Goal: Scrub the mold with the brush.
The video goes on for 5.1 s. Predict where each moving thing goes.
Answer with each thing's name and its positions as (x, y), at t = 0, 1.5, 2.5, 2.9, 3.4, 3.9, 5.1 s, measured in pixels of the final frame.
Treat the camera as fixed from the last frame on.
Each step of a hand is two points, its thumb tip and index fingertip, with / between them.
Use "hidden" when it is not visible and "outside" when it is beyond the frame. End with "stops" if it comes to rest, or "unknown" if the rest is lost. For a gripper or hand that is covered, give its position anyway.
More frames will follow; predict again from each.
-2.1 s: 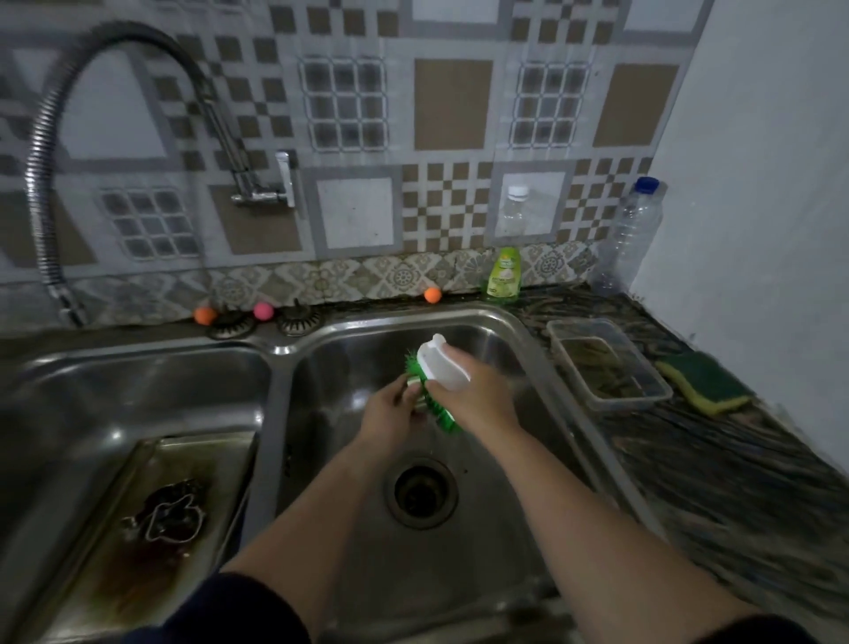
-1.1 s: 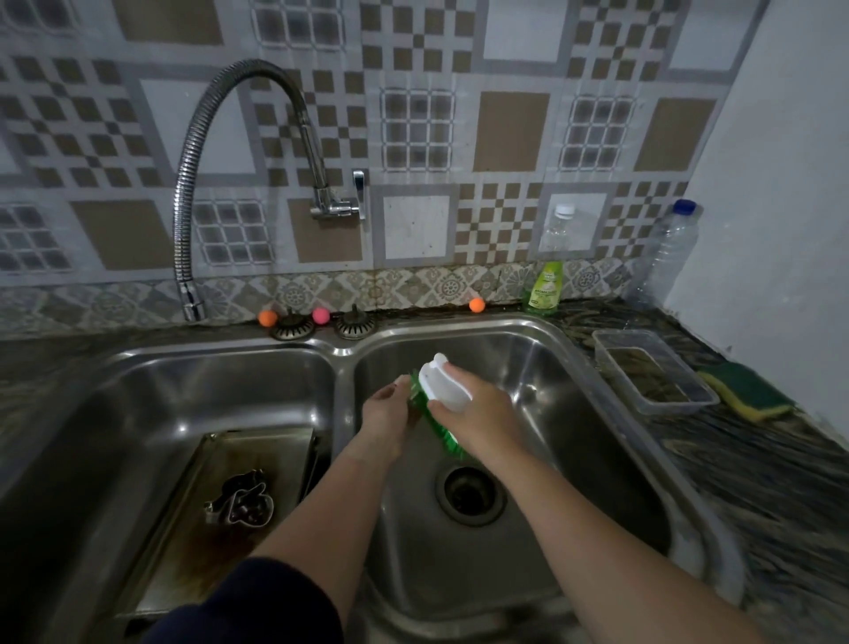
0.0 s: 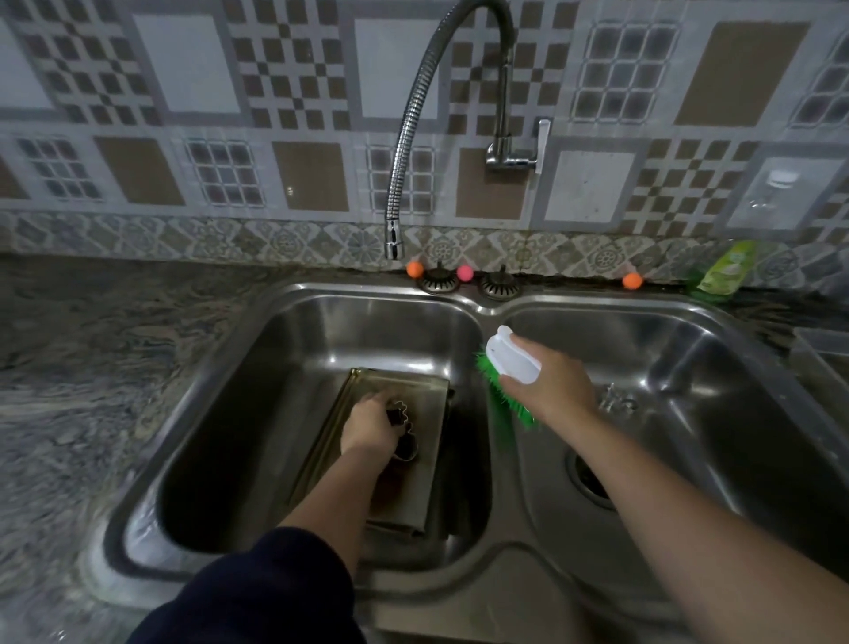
white scrub brush with green bristles: (509, 367) outside outside (696, 363) (643, 375) (639, 363) (748, 375)
gingerbread-man metal mold: (616, 401) (660, 396) (712, 367) (653, 397) (595, 362) (589, 356) (705, 370)
left hand: (398, 426)/(395, 391) (639, 406)/(629, 388) (681, 381)/(670, 372) (629, 403)/(635, 392) (582, 382)/(589, 367) (583, 375)/(580, 345) (664, 364)/(670, 361)
right hand: (503, 376)/(510, 329) (839, 367)/outside (820, 335)/(843, 291) (663, 377)/(670, 329) (615, 391)/(622, 342) (611, 375)/(627, 328) (699, 384)/(707, 331)

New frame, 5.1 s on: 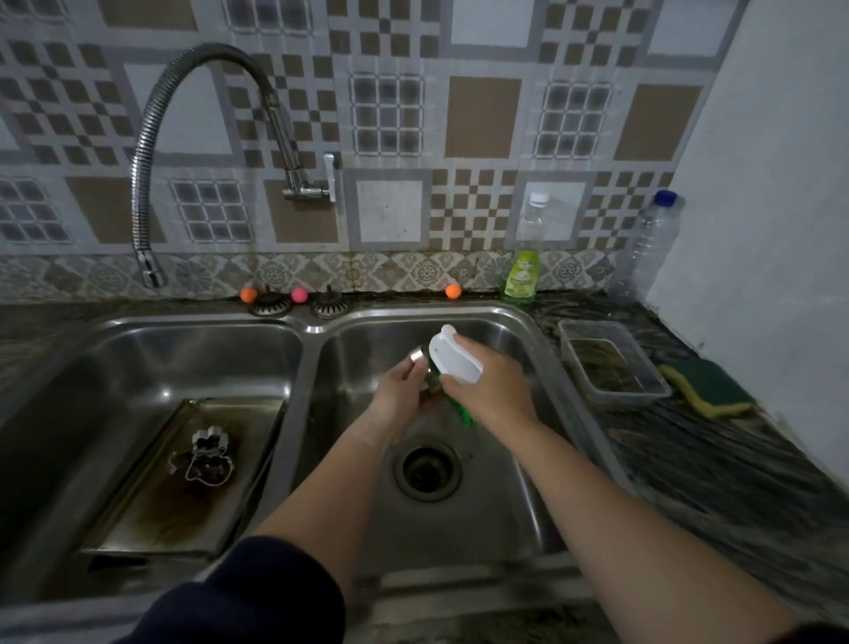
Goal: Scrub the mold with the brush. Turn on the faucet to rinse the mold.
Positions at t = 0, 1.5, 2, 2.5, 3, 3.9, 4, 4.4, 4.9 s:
white scrub brush with green bristles: (454, 364) (651, 456) (671, 468) stops
gingerbread-man metal mold: (422, 364) (480, 488) (386, 491) (150, 498) (164, 480) hidden hidden hidden (148, 493)
left hand: (426, 363)/(438, 359) (477, 483)/(468, 457) (387, 483)/(386, 460) (147, 505)/(170, 478) (157, 499)/(171, 485) (161, 215)/(111, 147) (170, 221)/(117, 153) (186, 235)/(122, 158) (182, 234)/(117, 159)
right hand: (442, 377)/(453, 330) (651, 486)/(683, 434) (467, 482)/(471, 442) (233, 478)/(257, 432) (234, 474)/(268, 424) (319, 172)/(338, 147) (329, 176)/(343, 151) (335, 184)/(327, 154) (341, 206)/(327, 197)

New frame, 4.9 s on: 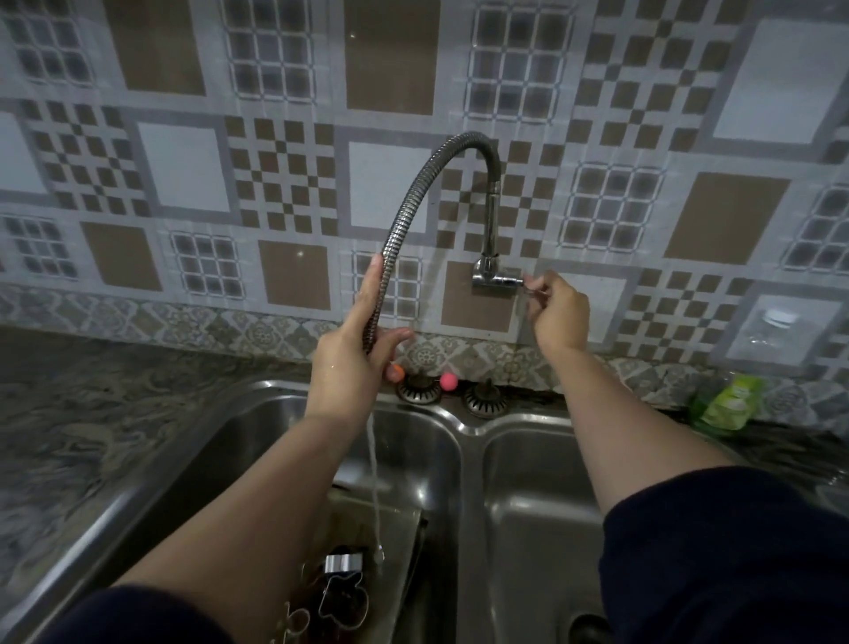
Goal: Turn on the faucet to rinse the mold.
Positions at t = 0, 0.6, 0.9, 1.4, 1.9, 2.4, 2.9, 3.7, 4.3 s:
flower-shaped metal mold: (344, 562) (344, 562) (338, 564) (368, 536) (356, 516) (370, 514) (379, 523) (342, 499) (357, 507)
left hand: (401, 331)/(371, 249) (315, 528)/(323, 498) (315, 585)/(329, 552) (354, 529)/(358, 517) (352, 506)/(365, 514) (356, 513)/(365, 492) (361, 499)/(363, 498) (348, 467)/(354, 466) (357, 469)/(364, 470)
right hand: (539, 301)/(526, 289) (373, 532)/(363, 509) (340, 566)/(334, 574) (372, 557)/(377, 536) (368, 524)/(366, 492) (369, 525)/(386, 478) (380, 535)/(393, 494) (359, 493)/(340, 488) (378, 497)/(369, 479)

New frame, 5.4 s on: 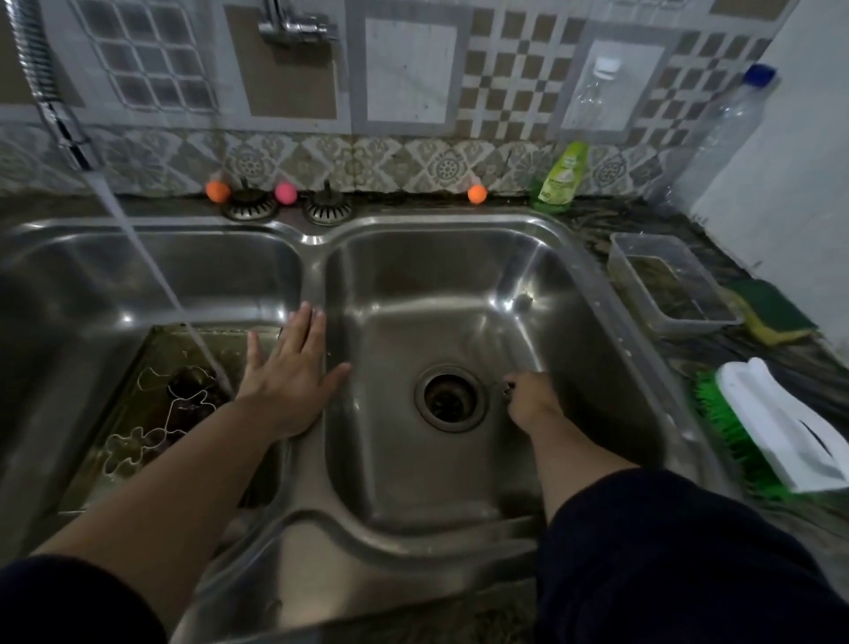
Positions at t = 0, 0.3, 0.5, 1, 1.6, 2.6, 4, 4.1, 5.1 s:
bunny-shaped metal mold: (191, 414) (191, 414) (191, 414) (191, 414) (190, 344) (174, 337) (520, 384) (517, 384) (495, 396)
left hand: (347, 359)/(318, 306) (349, 357)/(318, 305) (352, 360)/(321, 309) (179, 435)/(173, 386) (165, 328)/(186, 319) (167, 349)/(171, 313) (379, 379)/(324, 299) (379, 378)/(324, 298) (153, 390)/(158, 344)
right hand: (517, 394)/(506, 377) (481, 379)/(488, 355) (422, 350)/(424, 327) (198, 403)/(206, 380) (194, 328)/(203, 333) (202, 314)/(195, 314) (527, 387)/(527, 377) (517, 386)/(526, 366) (191, 399)/(193, 353)

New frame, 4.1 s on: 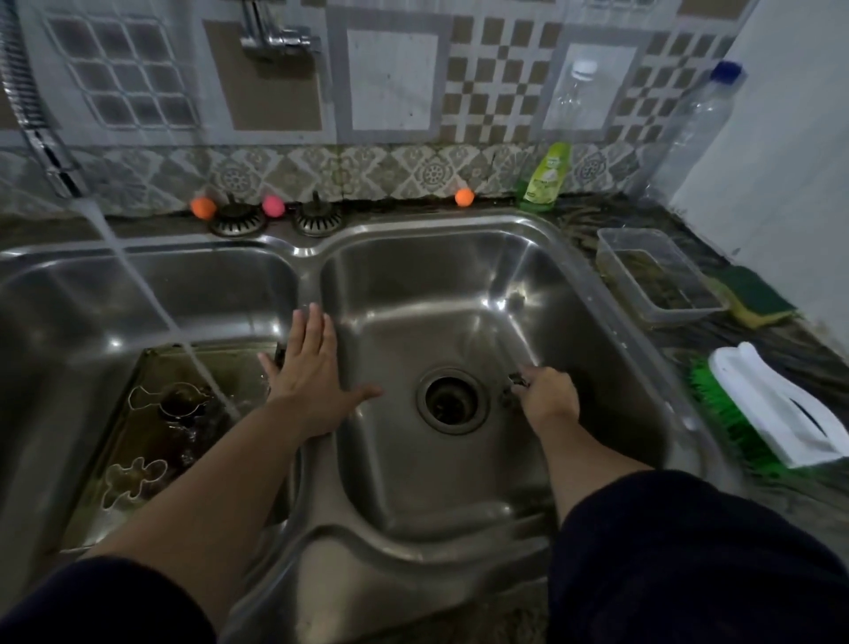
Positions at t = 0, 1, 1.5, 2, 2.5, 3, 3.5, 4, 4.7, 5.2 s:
guitar-shaped metal mold: (166, 398) (161, 394) (158, 392) (167, 387) (166, 330) (182, 347) (400, 336) (529, 384) stops
left hand: (383, 387)/(322, 310) (151, 416)/(152, 368) (130, 386)/(150, 371) (154, 371)/(162, 378) (154, 339)/(169, 338) (180, 362)/(170, 334) (336, 363)/(304, 306) (358, 370)/(320, 314) (350, 377)/(324, 327) (158, 433)/(165, 401)
right hand: (517, 384)/(524, 364) (192, 422)/(190, 375) (171, 385)/(171, 373) (179, 374)/(179, 367) (181, 303)/(165, 295) (197, 369)/(198, 318) (394, 359)/(411, 322) (528, 400)/(546, 398) (413, 366)/(420, 346) (182, 418)/(191, 384)

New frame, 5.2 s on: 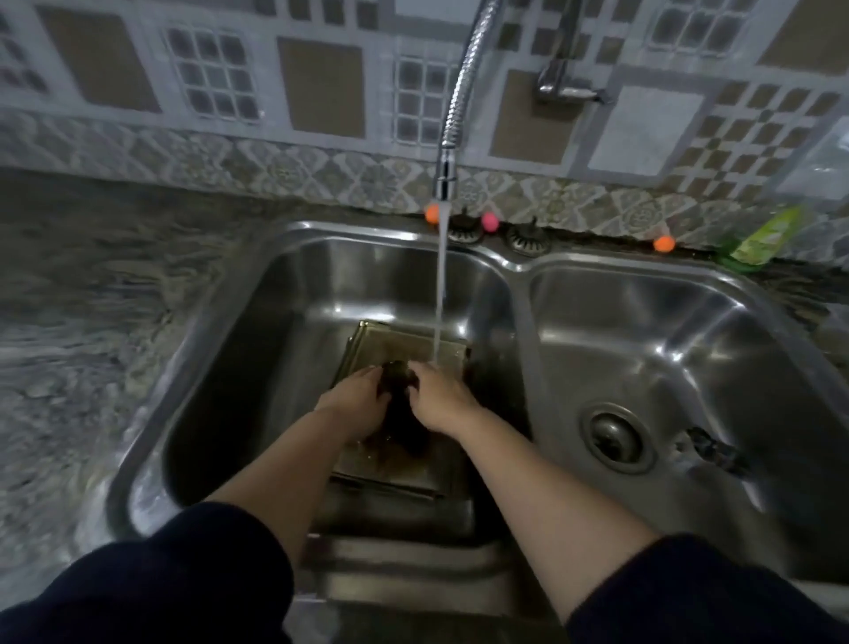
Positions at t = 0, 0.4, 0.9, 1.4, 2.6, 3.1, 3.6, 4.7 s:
rounded metal mold: (397, 377) (400, 374) (434, 348) (431, 338) (503, 334) (709, 404) (719, 442) (704, 445)
left hand: (387, 393)/(386, 368) (385, 376)/(394, 371) (428, 317)/(424, 322) (420, 329)/(424, 327) (479, 325)/(500, 299) (580, 391)/(539, 333) (577, 391)/(541, 328) (382, 446)/(369, 380)
right hand: (408, 386)/(409, 359) (412, 377)/(409, 372) (434, 334)/(428, 336) (441, 351)/(430, 343) (509, 334)/(501, 334) (691, 425)/(705, 410) (704, 469)/(738, 436) (415, 424)/(410, 386)

